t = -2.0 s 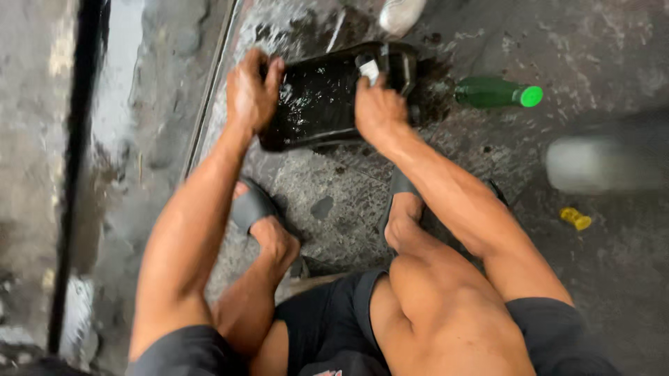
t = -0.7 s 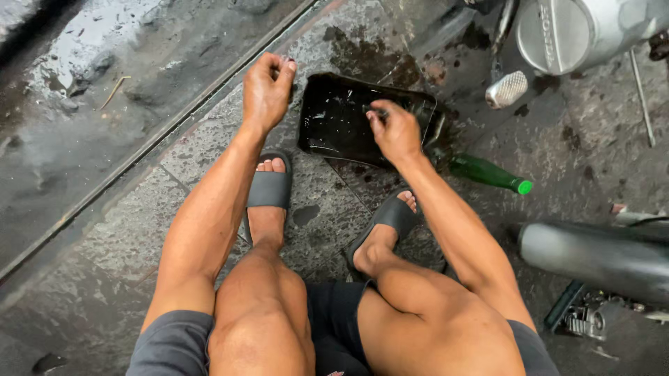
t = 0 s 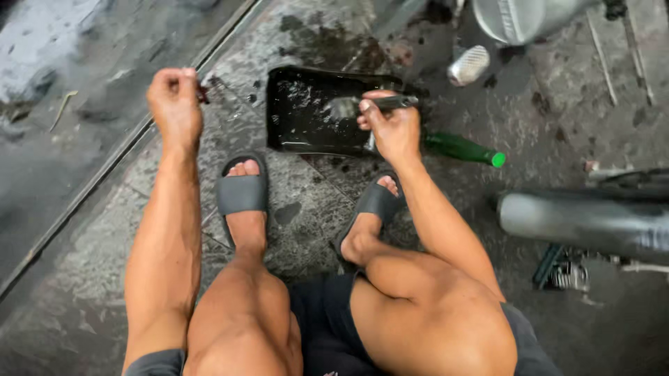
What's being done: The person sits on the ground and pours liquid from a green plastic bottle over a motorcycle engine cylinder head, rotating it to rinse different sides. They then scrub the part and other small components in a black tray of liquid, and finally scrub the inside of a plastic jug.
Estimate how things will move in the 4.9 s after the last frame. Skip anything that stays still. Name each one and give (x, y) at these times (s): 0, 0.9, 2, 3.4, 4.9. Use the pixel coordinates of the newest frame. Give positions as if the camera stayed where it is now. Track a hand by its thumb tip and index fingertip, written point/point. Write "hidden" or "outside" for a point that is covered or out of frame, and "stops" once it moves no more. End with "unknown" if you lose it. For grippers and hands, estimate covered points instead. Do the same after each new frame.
black-handled paintbrush: (376, 103) hidden (439, 109) (376, 124) (376, 124)
yellow cylindrical part: (471, 260) (471, 260) (471, 260) (471, 260) (426, 215)
small dark red flat piece: (202, 93) (155, 100) (233, 89) hidden hidden
left hand: (188, 55)/(190, 73) (135, 75)/(139, 90) (224, 77)/(216, 78) (340, 135)/(338, 117) (374, 187)/(365, 160)
right hand: (368, 101)/(365, 100) outside (426, 96)/(420, 95) (411, 234)/(417, 229) (424, 225)/(447, 220)

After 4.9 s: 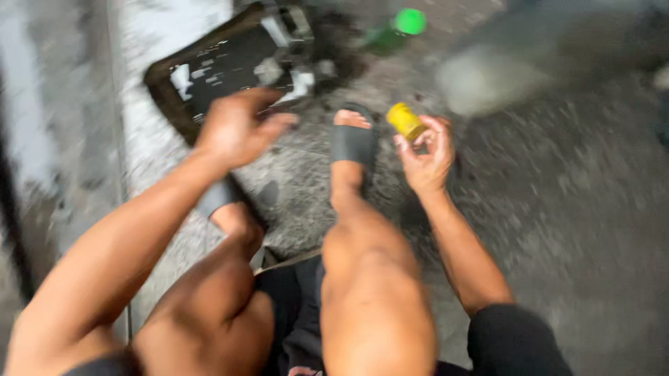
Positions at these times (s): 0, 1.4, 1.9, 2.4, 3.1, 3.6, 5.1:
black-handled paintbrush: (276, 47) (249, 68) (233, 77) (238, 84) (240, 75) (241, 61) (256, 40)
yellow cylindrical part: (406, 121) (228, 83) (230, 78) (229, 82) (227, 67) (226, 77) (222, 72)
left hand: (285, 126)/(271, 102) (236, 95)/(215, 63) (237, 97)/(222, 57) (202, 53)/(221, 56) (199, 50)/(224, 55) (193, 49)/(221, 58) (220, 78)/(220, 58)
right hand: (400, 135)/(424, 116) (249, 79)/(239, 66) (238, 81)/(234, 71) (242, 81)/(245, 72) (241, 81)/(243, 71) (244, 73)/(246, 65) (260, 45)/(261, 33)

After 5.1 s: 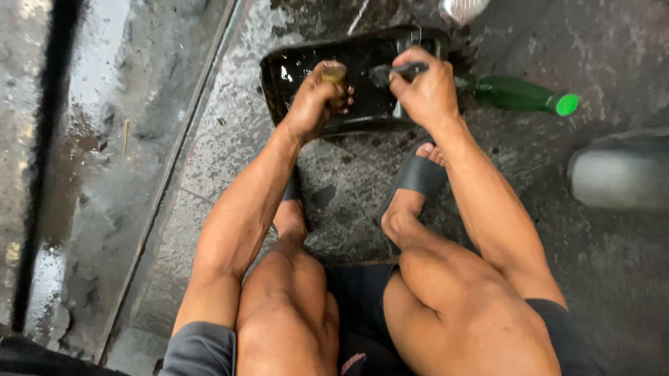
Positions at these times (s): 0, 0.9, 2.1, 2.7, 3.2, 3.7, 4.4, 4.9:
black-handled paintbrush: (400, 72) (399, 51) stops
yellow cylindrical part: (334, 79) (370, 78) (352, 82) (361, 71) (359, 66) (351, 82) (342, 92) (357, 91)
green plastic bottle: (522, 95) (522, 95) (481, 70) (450, 92) (456, 87) (526, 84) (542, 96) (530, 97)
left hand: (339, 89)/(343, 69) (303, 47)/(326, 59) (338, 71)/(363, 70) (343, 62)/(364, 69) (371, 80)/(348, 44) (362, 99)/(347, 60) (356, 110)/(340, 73) (369, 108)/(355, 70)
right hand: (393, 74)/(399, 62) (364, 103)/(381, 56) (505, 80)/(503, 55) (455, 99)/(493, 82) (469, 96)/(505, 71) (576, 75)/(553, 63) (525, 74)/(509, 69) (479, 113)/(458, 105)

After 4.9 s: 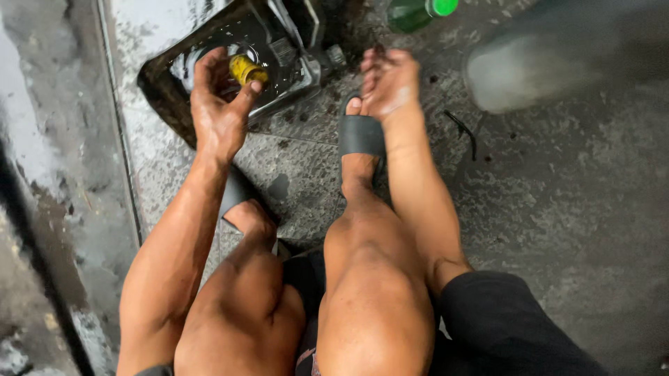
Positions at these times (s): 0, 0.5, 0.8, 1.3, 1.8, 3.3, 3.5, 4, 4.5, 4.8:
yellow cylindrical part: (248, 71) (302, 90) (544, 128) (571, 116) stops
thin black curved strip: (464, 132) (464, 132) (464, 132) (464, 132) (461, 124) (116, 73) (127, 77) hidden hidden hidden
left hand: (256, 85)/(223, 52) (254, 77)/(231, 36) (173, 85)/(165, 75) (222, 98)/(214, 79) (277, 75)/(262, 10) (117, 65)/(134, 75) (125, 64)/(147, 80) (200, 59)/(216, 80) (185, 58)/(206, 82) (192, 69)/(208, 81)
right hand: (385, 44)/(361, 43) (299, 108)/(311, 69) (558, 115)/(558, 112) (499, 129)/(513, 126) (463, 132)/(469, 130) (208, 104)/(181, 68) (205, 85)/(187, 62) (216, 75)/(191, 48) (214, 73)/(203, 60) (204, 69)/(220, 72)

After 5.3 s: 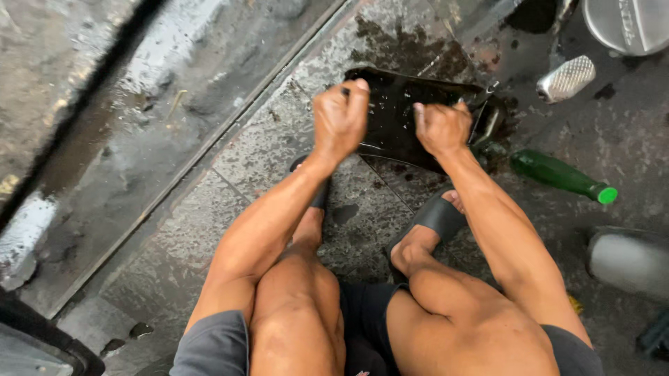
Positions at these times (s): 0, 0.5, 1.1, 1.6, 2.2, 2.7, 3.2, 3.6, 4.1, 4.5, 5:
thin black curved strip: (378, 102) (376, 97) (386, 111) (461, 63) (451, 81) (416, 96) (422, 113) (419, 111) (430, 109) (445, 111) (509, 262)
left hand: (361, 84)/(356, 111) (360, 81)/(351, 113) (371, 87)/(362, 110) (413, 114)/(409, 100) (435, 121)/(434, 104) (420, 62)/(424, 89) (397, 39)/(406, 64) (388, 27)/(397, 57) (405, 37)/(417, 55) (385, 39)/(404, 59) (395, 93)/(389, 94)
right hand: (409, 101)/(422, 115) (405, 110)/(415, 110) (398, 125)/(412, 128) (445, 114)/(450, 121) (446, 125)/(446, 128) (419, 142)/(426, 145) (438, 133)/(432, 128) (443, 128)/(436, 143) (455, 126)/(441, 146) (473, 149)/(465, 153) (506, 285)/(501, 280)

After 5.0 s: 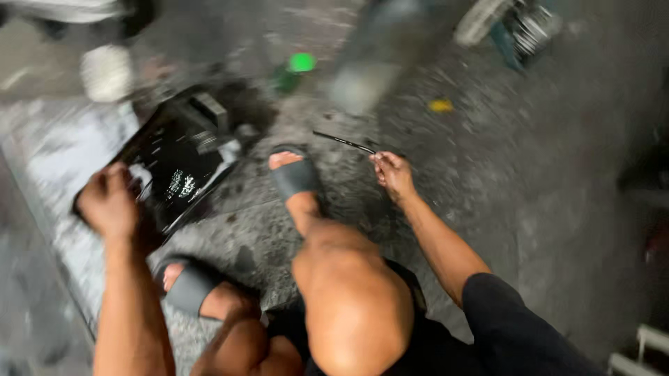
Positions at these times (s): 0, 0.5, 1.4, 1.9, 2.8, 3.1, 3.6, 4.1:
thin black curved strip: (347, 143) (386, 136) (448, 125) stops
left hand: (116, 164)/(121, 167) (118, 171)/(110, 172) (202, 158)/(175, 115) (123, 162)/(134, 177) (95, 152)/(143, 140) (99, 142)/(125, 144) (70, 150)/(106, 129) (195, 169)/(115, 151)
right hand: (374, 152)/(369, 154) (479, 152)/(467, 158) (340, 130)/(342, 140) (136, 172)/(128, 157) (128, 160)/(124, 149) (172, 182)/(158, 167) (77, 104)/(67, 125) (76, 83)/(77, 105)

